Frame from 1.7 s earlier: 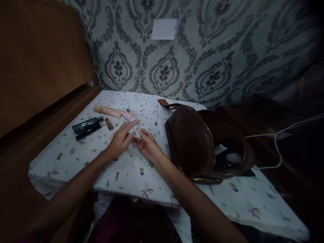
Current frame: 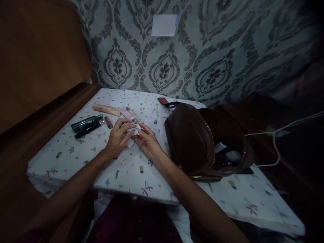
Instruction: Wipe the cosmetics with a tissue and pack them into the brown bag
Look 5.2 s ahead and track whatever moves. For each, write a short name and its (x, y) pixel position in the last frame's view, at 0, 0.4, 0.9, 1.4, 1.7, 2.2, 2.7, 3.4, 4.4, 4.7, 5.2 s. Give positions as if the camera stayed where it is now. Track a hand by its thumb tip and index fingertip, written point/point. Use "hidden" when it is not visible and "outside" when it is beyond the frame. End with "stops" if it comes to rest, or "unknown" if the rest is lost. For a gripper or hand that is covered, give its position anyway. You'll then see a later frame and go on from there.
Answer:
white tissue: (133, 133) (132, 133) (132, 138) (129, 139) (129, 139) (128, 137) hidden hidden hidden hidden hidden
small yellow-lidded jar: (139, 130) (138, 124) (141, 125) (136, 130) (137, 130) (136, 128) (268, 147) (267, 160) (215, 154) (213, 157) hidden
left hand: (133, 130)/(137, 127) (135, 133)/(140, 130) (134, 131)/(138, 130) (129, 127)/(132, 124) (131, 130)/(133, 124) (129, 127)/(130, 124) (196, 154)/(211, 149) (195, 155)/(212, 152) (198, 154)/(215, 151) (194, 154)/(213, 151) (200, 155)/(215, 151)
right hand: (136, 129)/(138, 125) (140, 125)/(142, 125) (144, 121)/(142, 125) (139, 125)/(139, 130) (139, 125)/(139, 130) (134, 131)/(138, 125) (273, 155)/(265, 135) (259, 164)/(260, 145) (217, 161)/(209, 151) (214, 163)/(214, 160) (209, 156)/(204, 149)

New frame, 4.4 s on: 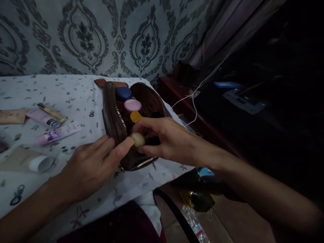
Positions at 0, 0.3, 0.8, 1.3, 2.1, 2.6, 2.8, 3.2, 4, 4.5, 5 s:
dark green bottle: outside outside outside outside outside outside outside outside outside (26, 143) (6, 155)
beige tube with white cap: (25, 161) (25, 161) (25, 161) (25, 161) (25, 161) (25, 161) (25, 161) (20, 163) (4, 161) hidden hidden
left hand: (116, 151)/(133, 139) (115, 151)/(132, 139) (117, 152)/(133, 139) (116, 153)/(134, 138) (88, 158)/(104, 138) outside outside outside outside (24, 144)/(37, 133) (7, 143)/(20, 129)
right hand: (140, 148)/(131, 139) (139, 151)/(138, 147) (134, 144)/(130, 137) (136, 141)/(131, 139) (144, 112)/(130, 114) (48, 201)/(37, 201) (45, 185)/(38, 187) (36, 175)/(33, 158) (19, 160)/(18, 152) (33, 143)/(33, 133) (10, 167)/(19, 142)

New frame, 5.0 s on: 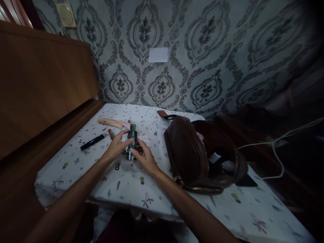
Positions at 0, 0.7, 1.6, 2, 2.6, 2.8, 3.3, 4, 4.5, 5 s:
white tissue: hidden hidden hidden (126, 159) (113, 154) (122, 164) (113, 158) (120, 158) (122, 157) (124, 157)
dark green bottle: (132, 142) (107, 144) stops
long peach cosmetic tube: (111, 123) (113, 124) (124, 139) (132, 149) (135, 166) (139, 169) (136, 168) (138, 168) stops
beige tube with white cap: hidden (124, 145) (120, 138) stops
left hand: (133, 137)/(131, 132) (111, 124)/(110, 121) unknown
right hand: (131, 148)/(131, 138) (130, 153)/(127, 147) (123, 152)/(127, 138) (129, 173)/(135, 148) (147, 179)/(143, 167) (147, 181)/(144, 168) (148, 180)/(144, 167) (148, 180)/(145, 167) (151, 180)/(153, 171) (151, 181)/(154, 174)

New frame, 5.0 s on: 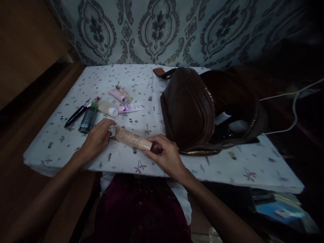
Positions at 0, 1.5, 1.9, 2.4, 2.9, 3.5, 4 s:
white tissue: (112, 130) (124, 138) (109, 130) (112, 129) (112, 127) (141, 145) (108, 133)
long peach cosmetic tube: (133, 139) (136, 141) (133, 140) (133, 139) (132, 139) (124, 136) (132, 139)
left hand: (107, 131)/(117, 125) (117, 137)/(128, 130) (108, 126)/(110, 121) (114, 126)/(115, 123) (109, 130)/(116, 124) (140, 151)/(145, 147) (113, 137)/(118, 133)

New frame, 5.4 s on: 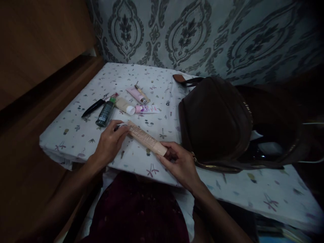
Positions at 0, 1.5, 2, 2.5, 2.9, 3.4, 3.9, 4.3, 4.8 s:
white tissue: (122, 126) (122, 120) (156, 146) (120, 121) (146, 140) (130, 132) (120, 130) (153, 149) (116, 128)
long peach cosmetic tube: (147, 140) (145, 138) (140, 131) (143, 141) (136, 136) (144, 142) (142, 141) (136, 136) (141, 139)
left hand: (128, 131)/(131, 129) (127, 124)/(130, 120) (156, 155)/(163, 149) (124, 124)/(127, 122) (149, 146)/(155, 142) (135, 140)/(140, 134) (122, 132)/(125, 126) (151, 159)/(160, 151) (121, 135)/(125, 129)
right hand: (158, 154)/(158, 145) (157, 147)/(155, 138) (155, 150)/(153, 141) (154, 151)/(153, 143) (154, 153)/(153, 146) (153, 154)/(152, 145) stops

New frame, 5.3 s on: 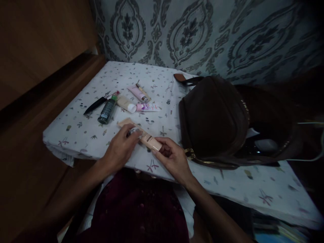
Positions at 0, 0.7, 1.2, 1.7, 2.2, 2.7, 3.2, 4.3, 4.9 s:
white tissue: (134, 132) (113, 121) (137, 135) (122, 123) (135, 133) (117, 126) (140, 144) (128, 136) (120, 115)
long peach cosmetic tube: (143, 137) (142, 137) (140, 137) (141, 138) (137, 135) (140, 136) (135, 131) (130, 121) (130, 148)
left hand: (138, 139)/(143, 133) (119, 127)/(123, 121) (140, 142)/(146, 135) (126, 130)/(131, 124) (140, 141)/(146, 134) (122, 129)/(125, 121) (141, 152)/(148, 143) (141, 134)/(138, 131) (107, 106)/(127, 110)
right hand: (153, 150)/(152, 140) (156, 143)/(153, 141) (151, 146)/(150, 141) (154, 143)/(151, 141) (153, 138)/(152, 144) (152, 137)/(149, 140) (149, 141)/(147, 142) (140, 152)/(141, 134) (144, 166)/(137, 161)

